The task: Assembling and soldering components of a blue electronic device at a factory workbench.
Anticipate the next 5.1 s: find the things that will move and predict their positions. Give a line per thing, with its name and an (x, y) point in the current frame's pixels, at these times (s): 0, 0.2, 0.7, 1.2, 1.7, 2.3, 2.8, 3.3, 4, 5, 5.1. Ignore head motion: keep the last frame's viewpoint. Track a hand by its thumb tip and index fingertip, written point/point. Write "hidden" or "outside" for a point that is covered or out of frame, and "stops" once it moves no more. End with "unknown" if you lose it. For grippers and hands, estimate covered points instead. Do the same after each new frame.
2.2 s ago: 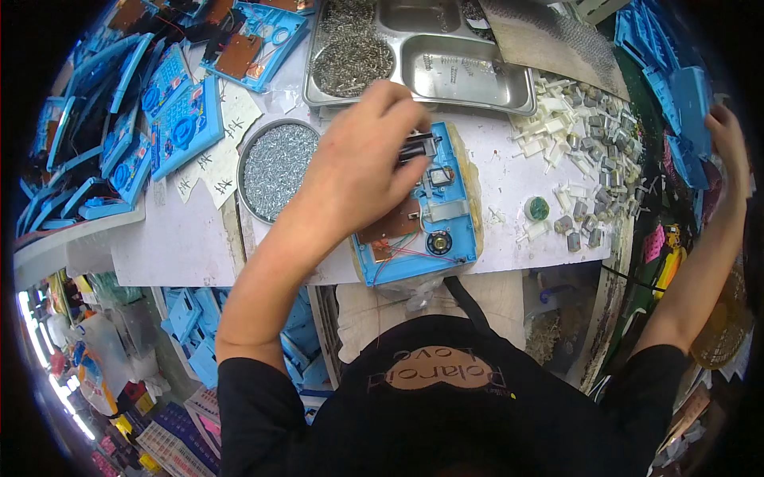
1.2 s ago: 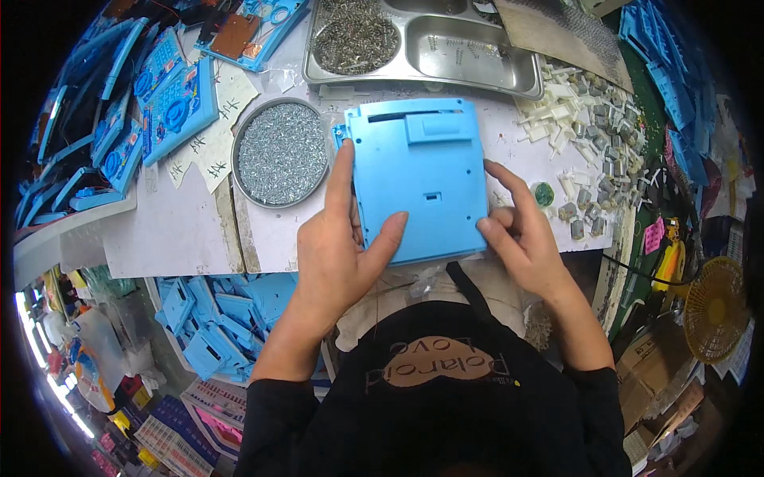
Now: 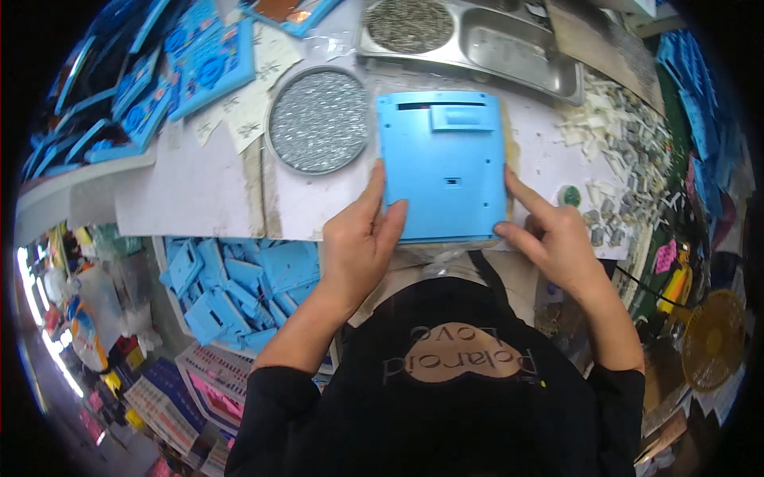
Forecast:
left hand: (403, 212)/(378, 165) (392, 218)/(376, 168) (398, 249)/(379, 164) (398, 247)/(377, 170) (303, 150)/(295, 142) (307, 136)/(298, 136) (372, 142)/(365, 143) (389, 124)/(373, 134) (358, 116)/(334, 113) (310, 124)/(300, 132) (310, 125)/(300, 132)
right hand: (500, 232)/(504, 173) (499, 232)/(505, 173) (502, 236)/(509, 168) (501, 241)/(509, 174) (533, 194)/(527, 131) (336, 87)/(342, 80) (504, 94)/(504, 86) (510, 99)/(503, 84) (511, 169)/(511, 161) (321, 85)/(325, 80) (323, 79)/(327, 73)

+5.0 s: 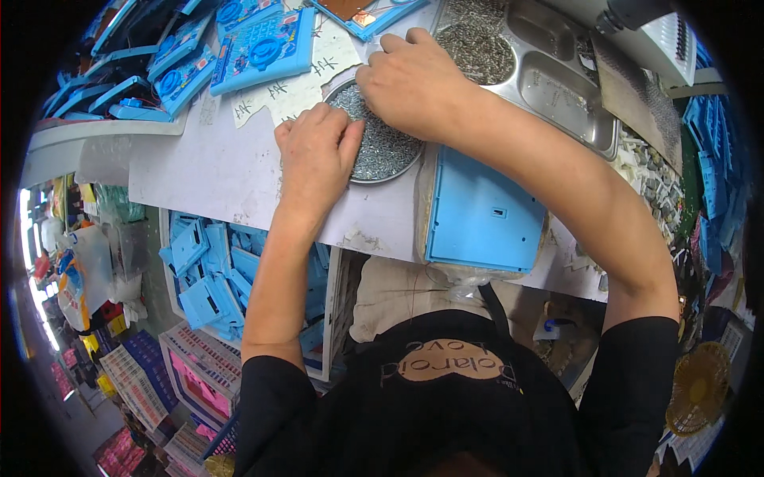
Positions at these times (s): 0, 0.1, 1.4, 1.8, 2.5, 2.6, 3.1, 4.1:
gray electric screwdriver: (636, 12) (636, 12) (651, 74) (686, 296) (667, 342) (665, 342) (622, 384) (676, 271)
left hand: (359, 127)/(348, 133) (360, 128)/(348, 133) (504, 260)/(501, 248) (505, 256)/(505, 246) (477, 222)/(479, 213) (476, 211)/(482, 201) (491, 226)/(487, 218) (490, 229)/(482, 224)

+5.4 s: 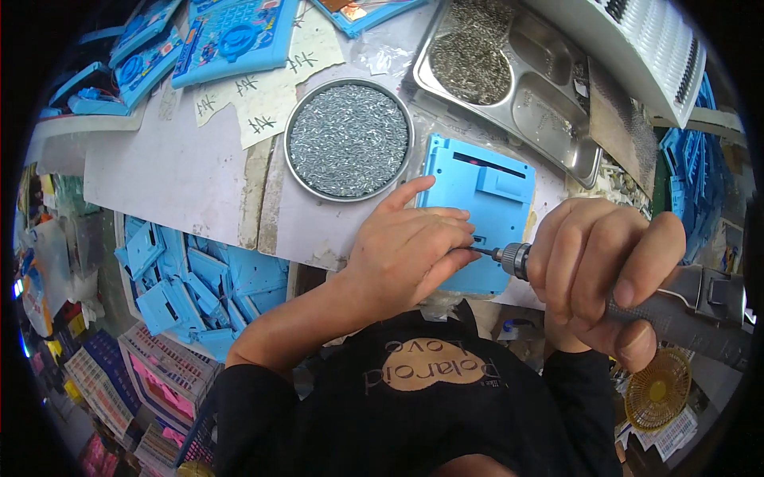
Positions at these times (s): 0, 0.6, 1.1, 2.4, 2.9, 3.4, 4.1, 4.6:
gray electric screwdriver: (668, 304) (627, 139) (611, 127) (620, 301) (547, 336) (522, 351) (512, 418) (626, 401)
left hand: (465, 256)/(462, 245) (361, 159)/(356, 151) (370, 157)/(366, 153) (412, 219)/(411, 213) (372, 243)/(352, 255) (390, 252)/(390, 244) (406, 278)/(427, 259) (412, 259)/(444, 240)
right hand: (625, 368)/(631, 292) (577, 129)/(551, 86) (486, 108)/(502, 104) (587, 349)/(563, 252) (486, 354)/(496, 278) (409, 326)/(446, 287) (443, 411)/(465, 350) (567, 379)/(574, 341)

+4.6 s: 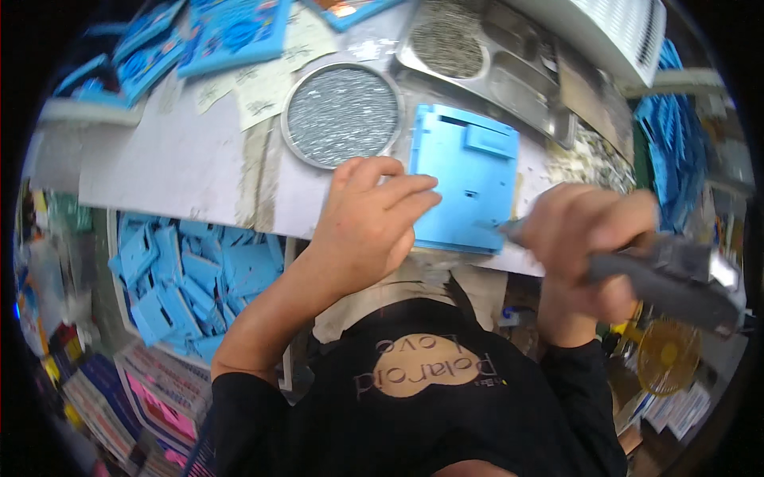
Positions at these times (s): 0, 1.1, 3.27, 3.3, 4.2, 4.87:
blue plastic back cover: (464, 179) (473, 191) hidden hidden hidden hidden
blue device housing with circuit board: (463, 181) (471, 196) hidden hidden hidden hidden
blue device housing with circuit board: (235, 32) (235, 32) (467, 180) (455, 184) (452, 181) (445, 180)
gray electric screwdriver: (651, 274) (683, 256) (602, 43) stops
left hand: (408, 220)/(437, 197) (480, 162)/(484, 129) (479, 231)/(494, 202) (473, 264)/(489, 238) (379, 239)/(377, 235) (392, 258)/(394, 246)
right hand: (584, 280)/(579, 243) (673, 257)/(668, 229) (513, 196)/(511, 156) (515, 199)/(516, 161) (440, 254)/(434, 223) (452, 257)/(459, 238)

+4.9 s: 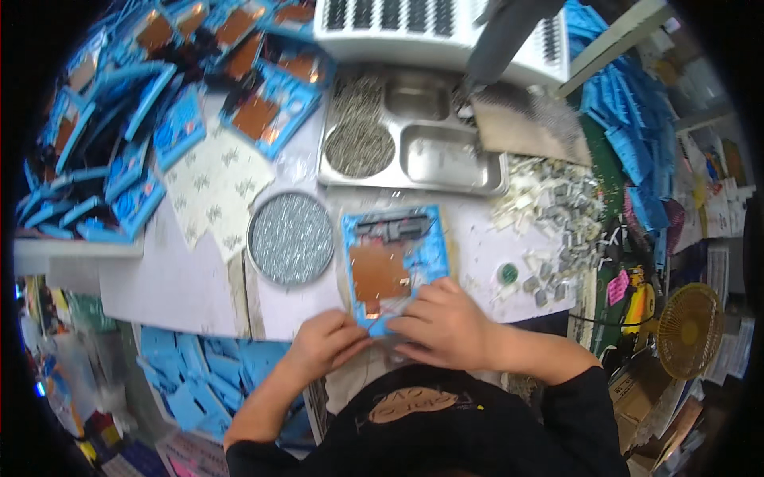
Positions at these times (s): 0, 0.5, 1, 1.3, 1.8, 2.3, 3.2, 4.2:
white plastic plunger: hidden hidden hidden hidden hidden hidden (525, 263) (531, 289)
left hand: (367, 342)/(364, 333) (374, 346)/(371, 337) (377, 343)/(377, 334) (377, 342)/(376, 331) (363, 345)/(370, 333) (415, 200)/(421, 190) (429, 158)/(431, 155) (449, 240)/(447, 229)
right hand: (409, 335)/(410, 318) outside (565, 121)/(556, 121) (442, 301)/(440, 290) (461, 289)/(454, 273) (517, 241)/(520, 232) (513, 273)/(514, 250) (508, 300)/(525, 277)

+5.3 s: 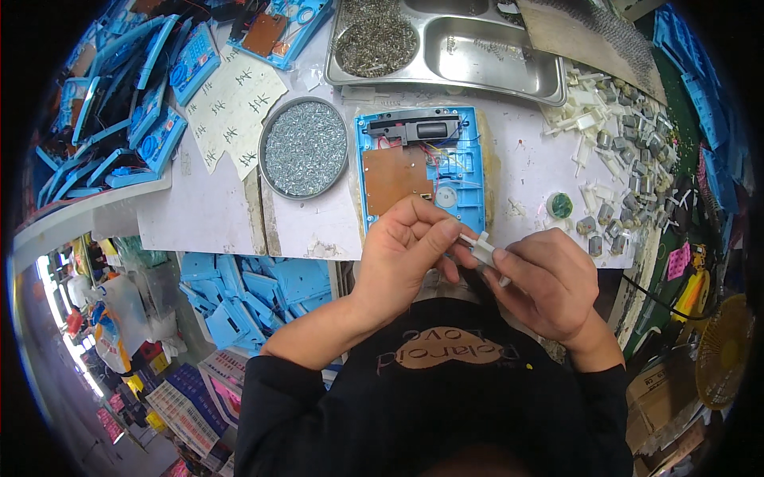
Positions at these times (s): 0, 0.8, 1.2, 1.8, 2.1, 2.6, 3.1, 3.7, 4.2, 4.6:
white plastic plunger: (483, 252) (502, 210) (457, 199) stops
gray and white plastic button: hidden hidden hidden hidden (627, 156) (589, 190) (629, 182) (616, 201) (563, 207) (561, 213)
small metal spring: (464, 238) (474, 205) (437, 198) hidden hidden hidden hidden hidden hidden hidden
left hand: (448, 224)/(450, 226) (426, 187)/(425, 176) (415, 189)/(414, 182) (415, 201)/(415, 188) (392, 204)/(383, 172) (564, 195)/(568, 179) (620, 80)/(609, 68) (628, 55)/(628, 47) (492, 224)/(510, 215) (482, 249)/(485, 217)
right hand: (493, 271)/(498, 253) (516, 224)/(523, 197) (479, 216)/(472, 193) (470, 214)/(471, 192) (622, 157)/(621, 137) (575, 205)/(585, 174) (628, 204)/(629, 164) (608, 221)/(617, 185) (572, 219)/(562, 191) (559, 240)/(557, 193)

